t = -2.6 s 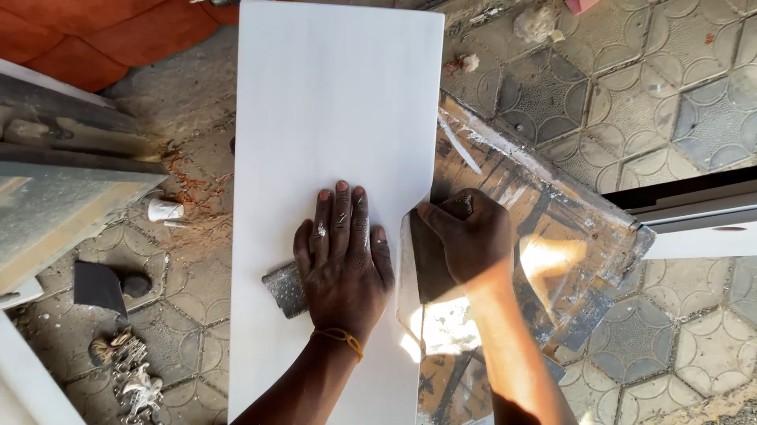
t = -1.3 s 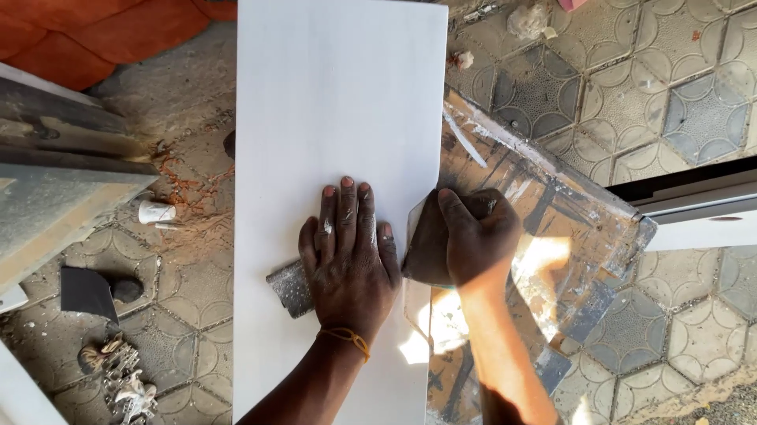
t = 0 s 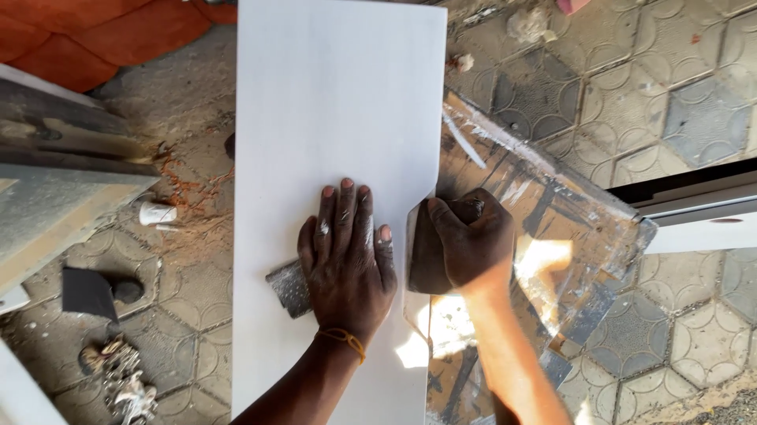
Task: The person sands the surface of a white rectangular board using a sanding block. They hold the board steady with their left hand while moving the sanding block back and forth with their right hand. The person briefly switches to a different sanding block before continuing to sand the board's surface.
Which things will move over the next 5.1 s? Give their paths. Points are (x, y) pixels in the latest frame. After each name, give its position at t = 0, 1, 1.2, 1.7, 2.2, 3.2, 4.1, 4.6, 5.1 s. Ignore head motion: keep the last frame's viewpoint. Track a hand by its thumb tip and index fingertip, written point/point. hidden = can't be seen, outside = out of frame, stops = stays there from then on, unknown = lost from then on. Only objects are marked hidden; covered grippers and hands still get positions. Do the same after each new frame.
white rectangular board: (335, 218) (331, 217) (333, 219) (337, 221) (333, 225) (335, 232) (312, 184) (329, 161) (333, 143)
folded dark sandpaper with teal backing: (431, 248) (434, 302) (435, 299) (427, 271) (443, 248) (514, 274) (529, 290) stops
speckled black sandpaper with purple backing: (291, 288) (288, 290) (288, 287) (296, 290) (287, 287) (291, 292) (375, 287) (424, 225) (420, 213)
left hand: (382, 227)/(364, 191) (388, 225)/(363, 184) (383, 226)/(361, 185) (377, 225)/(366, 190) (374, 225)/(363, 189) (374, 227)/(363, 190) (377, 223)/(390, 221) (398, 167)/(417, 142) (403, 161)/(418, 140)
right hand: (431, 207)/(443, 217) (435, 339)/(438, 306) (437, 343)/(435, 303) (405, 292)/(415, 276) (419, 239)/(437, 236) (498, 301)/(508, 265) (379, 289)/(401, 282) (416, 212)/(424, 248) (427, 195)/(421, 227)

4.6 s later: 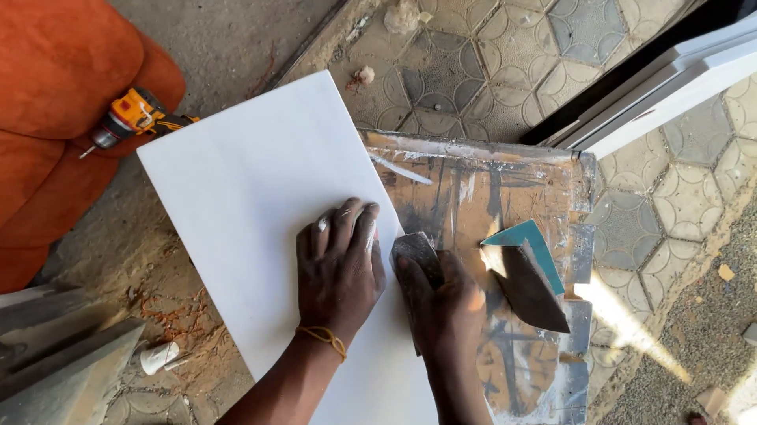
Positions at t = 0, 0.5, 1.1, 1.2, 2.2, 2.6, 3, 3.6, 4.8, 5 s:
white rectangular board: (307, 260) (302, 239) (307, 245) (307, 254) (331, 282) (327, 312) (332, 318) (332, 318) (347, 308) (348, 304)
speckled black sandpaper with purple backing: (418, 272) (409, 260) (422, 278) (417, 283) outside outside outside (525, 364) (393, 338) (361, 344)
left hand: (370, 239)/(375, 209) (371, 230)/(375, 205) (368, 231)/(376, 207) (365, 232)/(375, 210) (388, 252)/(388, 227) outside outside (500, 384)/(509, 364) (400, 355)/(355, 333) (347, 333)/(238, 311)
right hand: (406, 264)/(428, 292) (406, 241)/(416, 271) (423, 306)/(415, 277) (422, 311)/(407, 282) outside/(480, 422) outside outside (550, 373)/(553, 354) (433, 362)/(429, 337) (393, 344)/(392, 324)

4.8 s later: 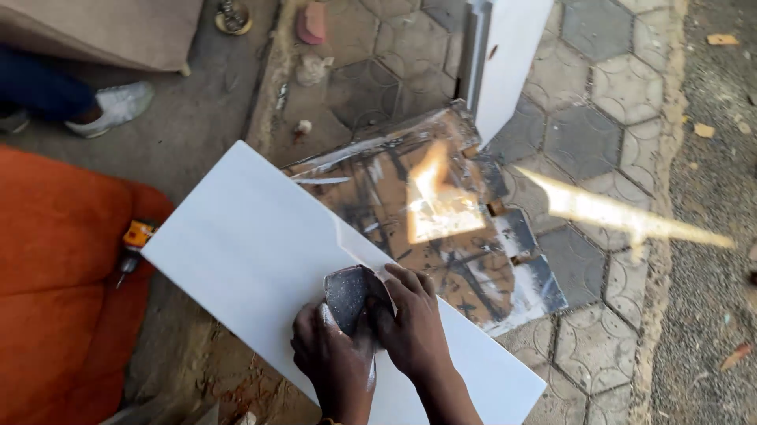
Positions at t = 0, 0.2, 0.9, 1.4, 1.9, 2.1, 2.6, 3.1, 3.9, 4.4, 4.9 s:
white rectangular board: (331, 301) (336, 300) (490, 263) (510, 279) (502, 279) (495, 277) (503, 289) (455, 244) (457, 246) (454, 238) (448, 240)
speckled black sandpaper with purple backing: (352, 299) (338, 317) (501, 301) (640, 322) (634, 378) (580, 372) outside (532, 328) (526, 380) outside (537, 367)
left hand: (370, 312)/(328, 310) (333, 317)/(244, 335) (478, 265)/(430, 229) (572, 306)/(551, 266) (576, 339)/(552, 296) (571, 361)/(541, 315) (572, 354)/(542, 305) (507, 295)/(469, 262) (528, 307)/(482, 266) stops
right hand: (380, 299)/(375, 286) (351, 302)/(348, 289) (514, 300)/(513, 280) (662, 323)/(652, 316) (650, 400)/(639, 395) (577, 419)/(581, 373) outside (573, 365)/(559, 325) (529, 424)/(518, 390) outside/(518, 419) (544, 417)/(530, 391)

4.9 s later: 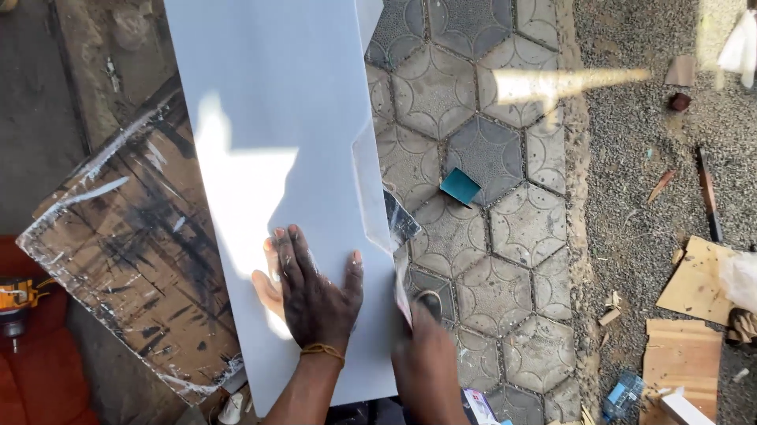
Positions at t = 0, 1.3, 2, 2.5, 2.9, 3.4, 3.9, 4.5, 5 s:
white rectangular board: (287, 195) (298, 201) (289, 170) (293, 166) (291, 159) (288, 169) (284, 163) (288, 103) (267, 69)
speckled black sandpaper with purple backing: (403, 295) (412, 207) (393, 220) (396, 218) (392, 206) (383, 203) (409, 111) (392, 134) outside
left hand: (354, 250)/(290, 227) (350, 235)/(289, 223) (335, 184)/(269, 173) (337, 185)/(269, 171) (337, 183)/(269, 171) (335, 186)/(267, 173) (331, 185)/(266, 174) (308, 63)/(229, 70) (330, 56)/(232, 63)
right hand: (411, 343)/(400, 320) (398, 198)/(423, 192) (372, 214)/(389, 218) (372, 204)/(378, 201) (366, 195)/(374, 193) (358, 178)/(375, 181) (405, 106)/(409, 117) (383, 132)/(387, 124) (367, 14)/(371, 43)

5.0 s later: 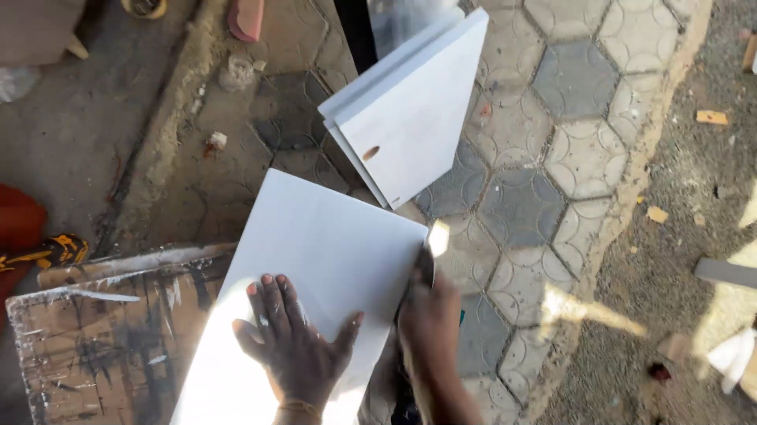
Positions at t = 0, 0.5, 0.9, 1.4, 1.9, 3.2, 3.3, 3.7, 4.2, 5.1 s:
white rectangular board: (305, 307) (308, 315) (306, 315) (311, 320) (309, 326) (281, 359) (282, 362) (222, 396) (195, 392) (204, 372)
speckled black sandpaper with purple backing: (426, 262) (418, 299) (419, 308) (430, 288) (456, 216) (398, 252) (356, 246) (405, 295) (418, 361) (408, 303)
left hand: (363, 321)/(280, 284) (364, 321)/(282, 280) (364, 321)/(282, 283) (364, 324)/(282, 287) (364, 322)/(287, 284) (326, 243)/(313, 229) (297, 225)/(278, 215) (347, 252)/(355, 249) (338, 343)/(264, 336) (325, 333)/(245, 317)
right hand: (412, 303)/(404, 326) (409, 315)/(391, 318) (423, 281)/(411, 319) (426, 290)/(416, 301) (459, 228)/(447, 247) (425, 265)/(422, 264) (377, 251)/(375, 244) (419, 314)/(410, 326) (440, 361)/(442, 324) (413, 353)/(411, 337)

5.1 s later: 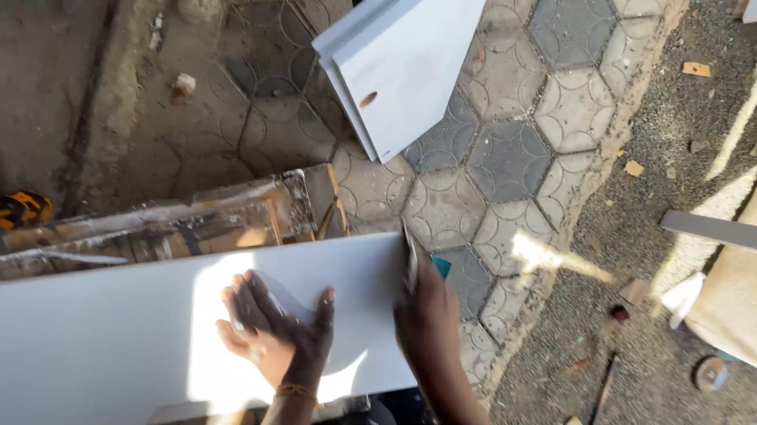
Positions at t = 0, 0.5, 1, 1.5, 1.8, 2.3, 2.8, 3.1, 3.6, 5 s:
white rectangular board: (207, 336) (207, 332) (216, 332) (248, 347) (265, 344) (265, 354) (231, 339) (211, 344) (144, 361) (250, 286)
speckled black sandpaper with purple backing: (409, 260) (399, 237) (420, 356) (463, 366) (468, 371) (427, 379) (417, 306) (425, 260) (297, 312) (446, 252)
left hand: (329, 292)/(243, 280) (331, 294)/(247, 281) (332, 297)/(249, 284) (340, 299)/(261, 288) (432, 356)/(403, 305) (417, 256)/(401, 242) (398, 257)/(396, 252) (383, 260)/(398, 254) (285, 349)/(286, 339) (278, 310)/(230, 296)
right hand: (415, 307)/(412, 292) (412, 296)/(407, 292) (415, 354)/(414, 344) (469, 384)/(460, 382) (479, 384)/(465, 374) (423, 396)/(420, 373) (413, 323)/(400, 350) (426, 273)/(409, 295) (327, 311)/(326, 317) (447, 274)/(445, 257)

